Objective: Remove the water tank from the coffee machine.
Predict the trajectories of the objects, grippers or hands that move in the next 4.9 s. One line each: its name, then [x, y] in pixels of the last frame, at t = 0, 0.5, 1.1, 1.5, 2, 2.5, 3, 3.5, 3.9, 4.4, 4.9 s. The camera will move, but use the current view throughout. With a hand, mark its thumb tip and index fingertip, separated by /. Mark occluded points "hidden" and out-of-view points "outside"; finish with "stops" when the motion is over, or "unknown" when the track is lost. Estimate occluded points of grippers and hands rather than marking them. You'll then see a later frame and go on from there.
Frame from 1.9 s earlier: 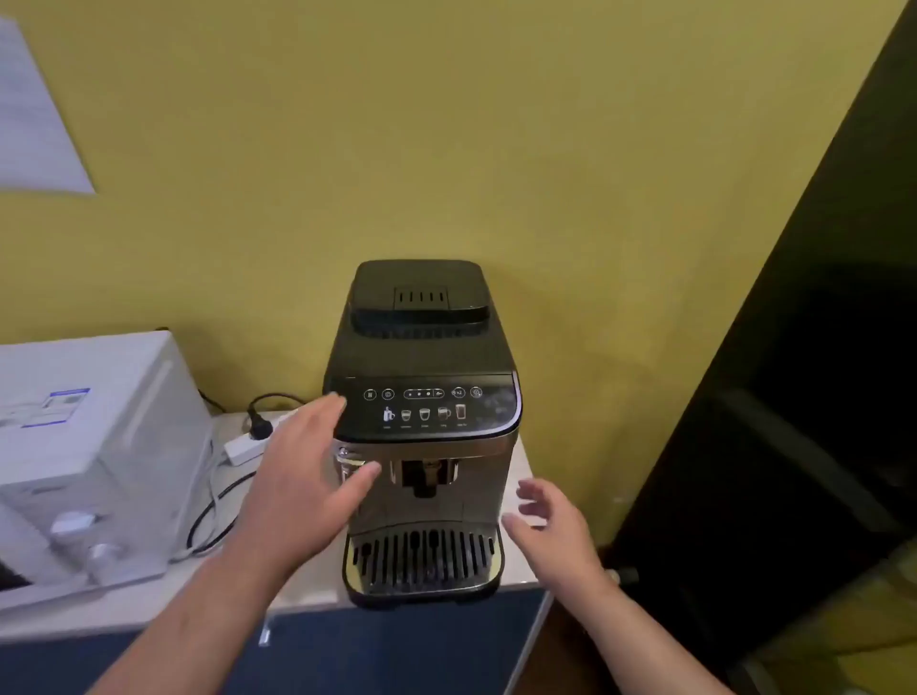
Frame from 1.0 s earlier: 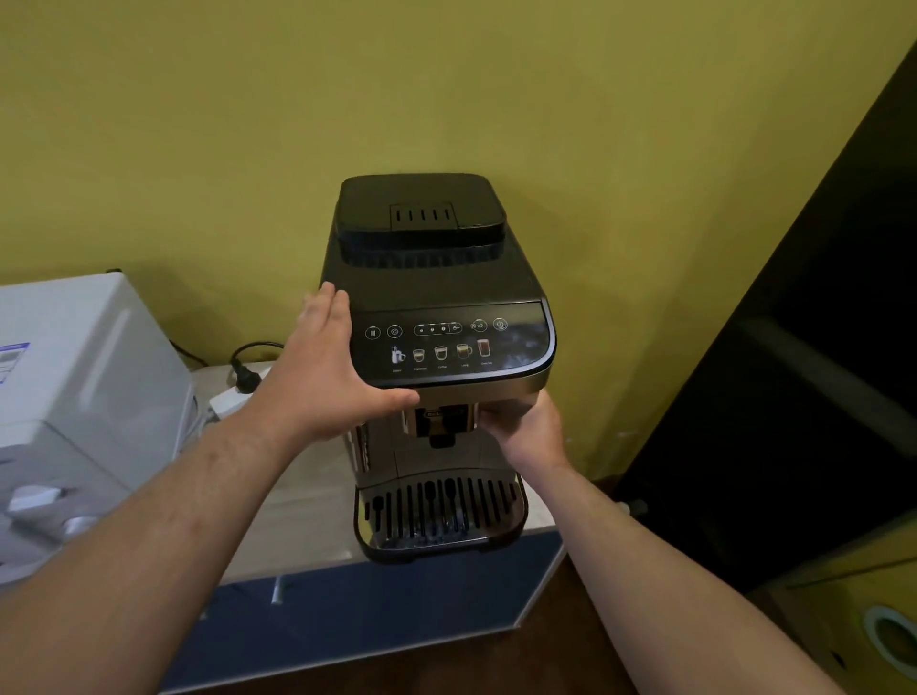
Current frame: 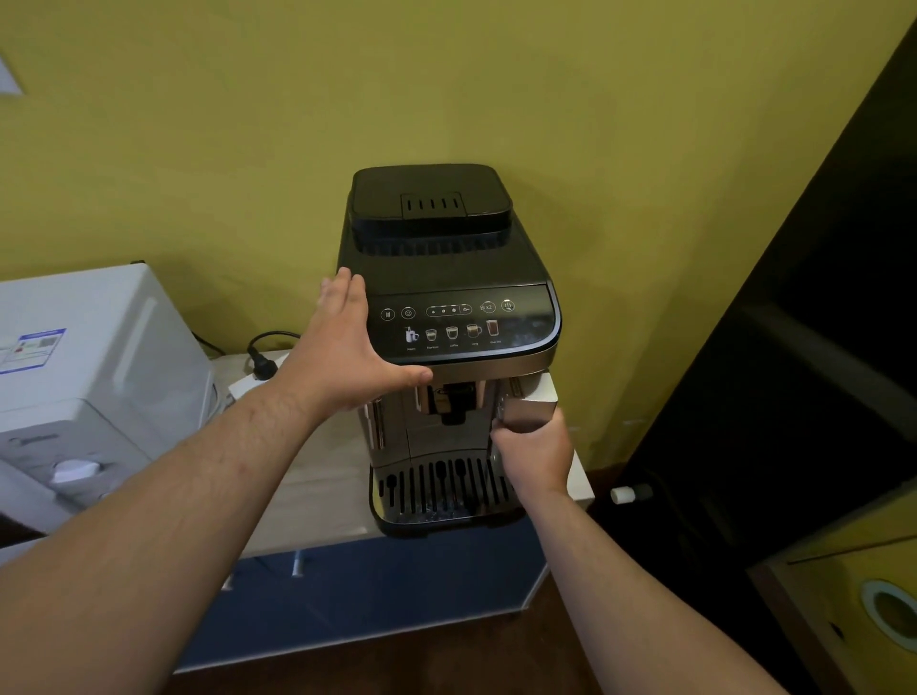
smoky transparent water tank with silver front: [524, 407] [534, 424] [546, 457] [559, 490] [633, 564] [700, 599] [741, 611] [807, 558] [763, 477] [698, 413] [692, 398]
narrow transparent tank lid: hidden [529, 386] [541, 416] [552, 446] [628, 500] [672, 524] [725, 549] [738, 492] [613, 466] [559, 424] [546, 415]
left hand: [433, 369]/[354, 266] [432, 369]/[355, 266] [430, 371]/[355, 268] [429, 370]/[354, 268] [431, 367]/[362, 280] [682, 539]/[677, 562] [706, 541]/[712, 547] [730, 473]/[734, 492] [649, 464]/[603, 462] [583, 444]/[551, 432] [565, 429]/[537, 424]
right hand: [490, 423]/[523, 406] [496, 459]/[536, 435] [510, 524]/[552, 498] [526, 596]/[571, 556] outside/[704, 680] outside/[780, 684] outside/[817, 653] outside/[885, 615] [795, 596]/[827, 532] [721, 500]/[746, 457] [712, 476]/[744, 434]

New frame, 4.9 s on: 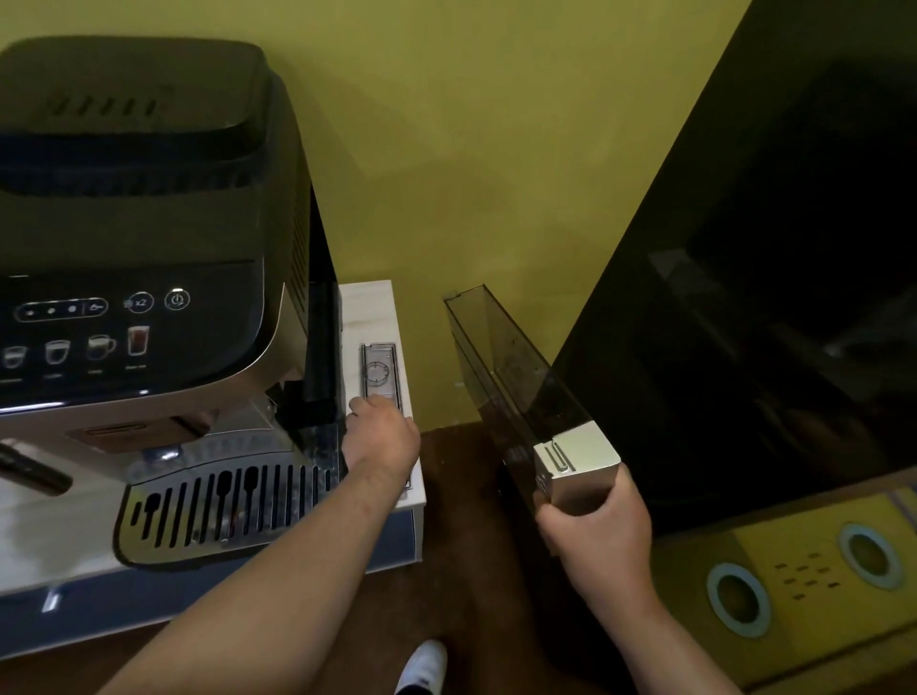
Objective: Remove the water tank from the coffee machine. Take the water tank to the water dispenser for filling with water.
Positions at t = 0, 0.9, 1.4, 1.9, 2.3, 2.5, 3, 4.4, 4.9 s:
smoky transparent water tank with silver front: [521, 401] [548, 535] outside outside hidden hidden hidden outside outside
narrow transparent tank lid: [383, 401] [381, 439] stops
left hand: [403, 418]/[373, 411] [384, 398]/[415, 401] [344, 610]/[389, 623] outside outside outside unknown
right hand: [530, 503]/[574, 450] [642, 654]/[689, 581] outside unknown

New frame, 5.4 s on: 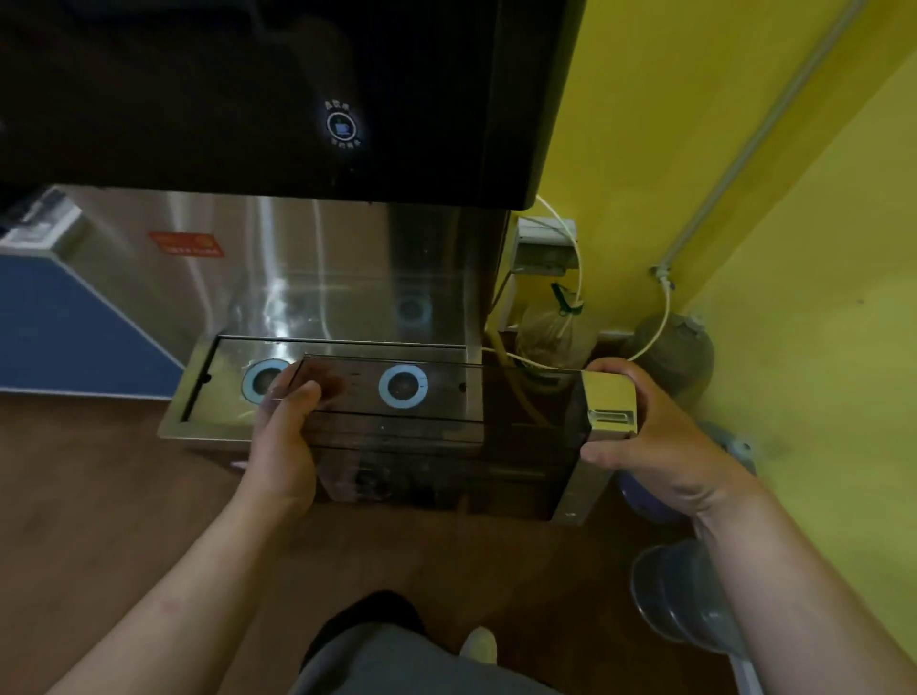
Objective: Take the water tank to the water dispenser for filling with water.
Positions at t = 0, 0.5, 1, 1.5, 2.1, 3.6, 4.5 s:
smoky transparent water tank with silver front: [456, 437] [413, 364] [430, 338] [436, 328] [430, 316] [420, 309] [416, 304]
left hand: [315, 384]/[333, 369] [281, 315]/[305, 316] [323, 251]/[301, 191] [374, 236]/[328, 130] [306, 259]/[312, 279] [306, 273]/[312, 270] [303, 265]/[311, 266]
right hand: [593, 473]/[580, 377] [532, 375]/[525, 304] [525, 326]/[527, 267] [525, 317]/[529, 255] [523, 300]/[524, 246] [512, 312]/[513, 255] [513, 315]/[513, 253]

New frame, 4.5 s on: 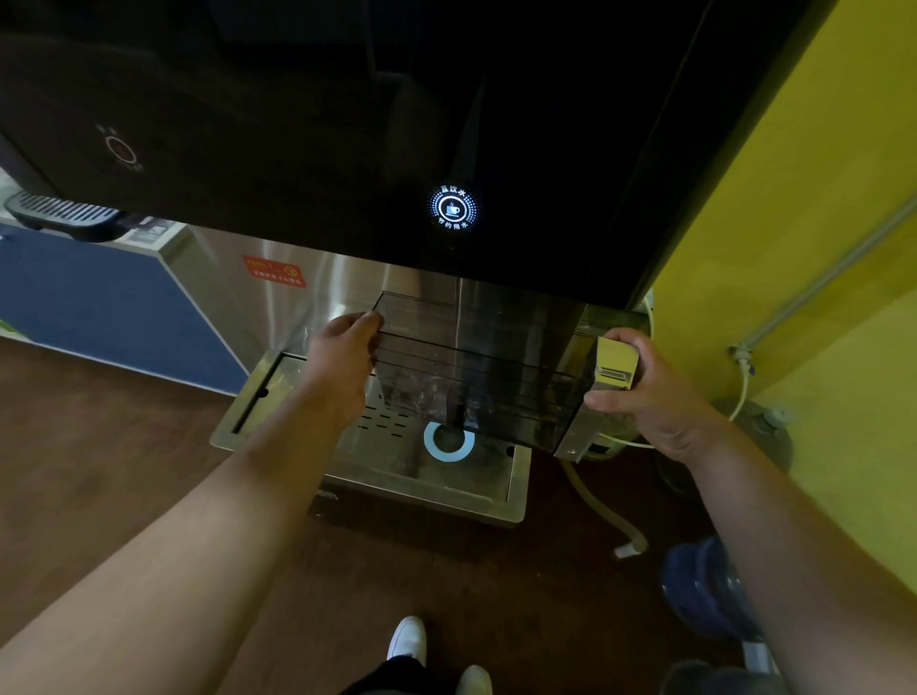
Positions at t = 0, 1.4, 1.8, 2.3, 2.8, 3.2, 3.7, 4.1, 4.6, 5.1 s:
left hand: [379, 317]/[386, 320] [376, 318]/[380, 317] [371, 315]/[380, 312] [370, 317]/[377, 316] [373, 315]/[381, 313] [377, 315]/[384, 314] [376, 316]/[385, 311] [378, 311]/[385, 309] [372, 309]/[387, 313] [434, 324]/[418, 263]

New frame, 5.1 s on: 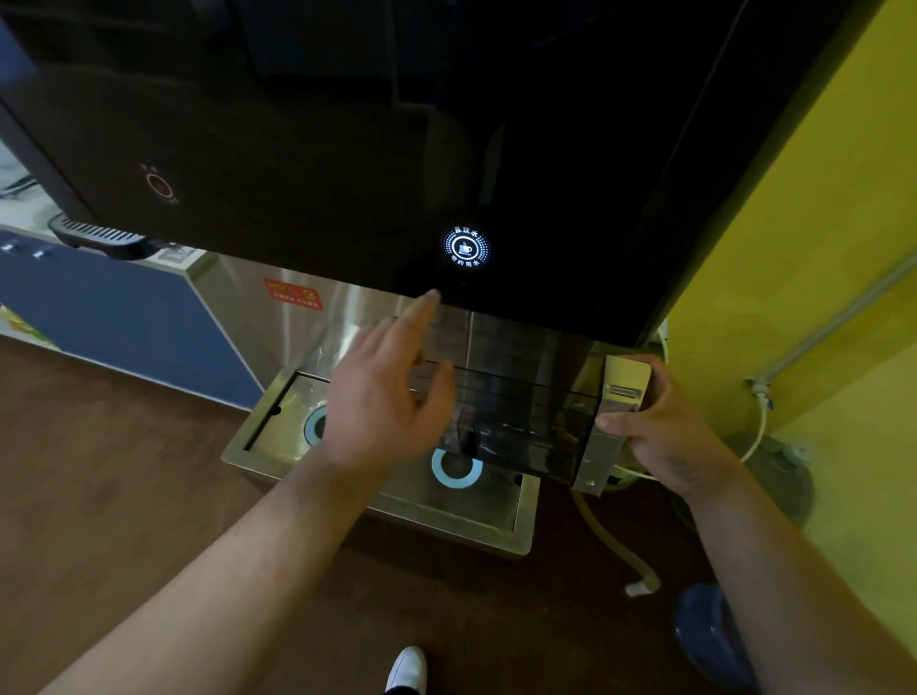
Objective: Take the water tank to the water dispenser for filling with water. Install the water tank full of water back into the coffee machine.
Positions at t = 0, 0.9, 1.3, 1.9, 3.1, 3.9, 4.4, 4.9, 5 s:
smoky transparent water tank with silver front: [502, 408] [504, 413] [488, 450] [324, 537] outside outside outside outside outside
left hand: [443, 357]/[430, 296] [416, 360]/[380, 306] [366, 396]/[372, 384] [136, 516]/[162, 506] outside outside outside outside outside
right hand: [595, 433]/[602, 367] [601, 438]/[607, 372] [605, 491]/[605, 399] [459, 550]/[463, 447] outside outside outside/[19, 192] [43, 189]/[51, 148] [49, 186]/[63, 149]

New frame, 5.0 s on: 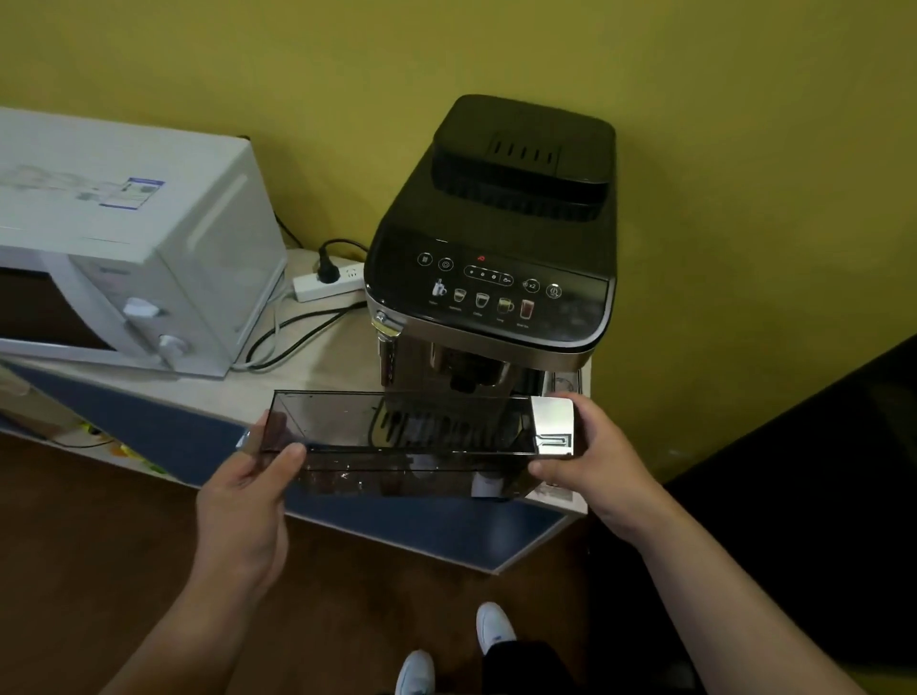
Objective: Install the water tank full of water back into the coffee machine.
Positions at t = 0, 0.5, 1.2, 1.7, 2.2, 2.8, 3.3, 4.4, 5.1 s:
smoky transparent water tank with silver front: [418, 444] [420, 429] [418, 431] [421, 430] [411, 430] [417, 434] [400, 447] [419, 441] [417, 438]
narrow transparent tank lid: [565, 385] [565, 385] [565, 385] [574, 424] [667, 414] [542, 387] [391, 407] [411, 411] [413, 409]
left hand: [293, 445]/[289, 416] [324, 442]/[299, 392] [344, 443]/[321, 383] [340, 442]/[318, 378] [339, 440]/[322, 380] [346, 444]/[321, 384] [353, 460]/[329, 401] [354, 459]/[328, 398] [316, 416]/[308, 371]
right hand: [527, 476]/[536, 402] [526, 452]/[533, 386] [572, 439]/[576, 422] [569, 433]/[571, 442] [673, 428]/[671, 437] [592, 434]/[584, 425] [445, 414]/[435, 409] [510, 428]/[516, 387] [516, 439]/[514, 377]

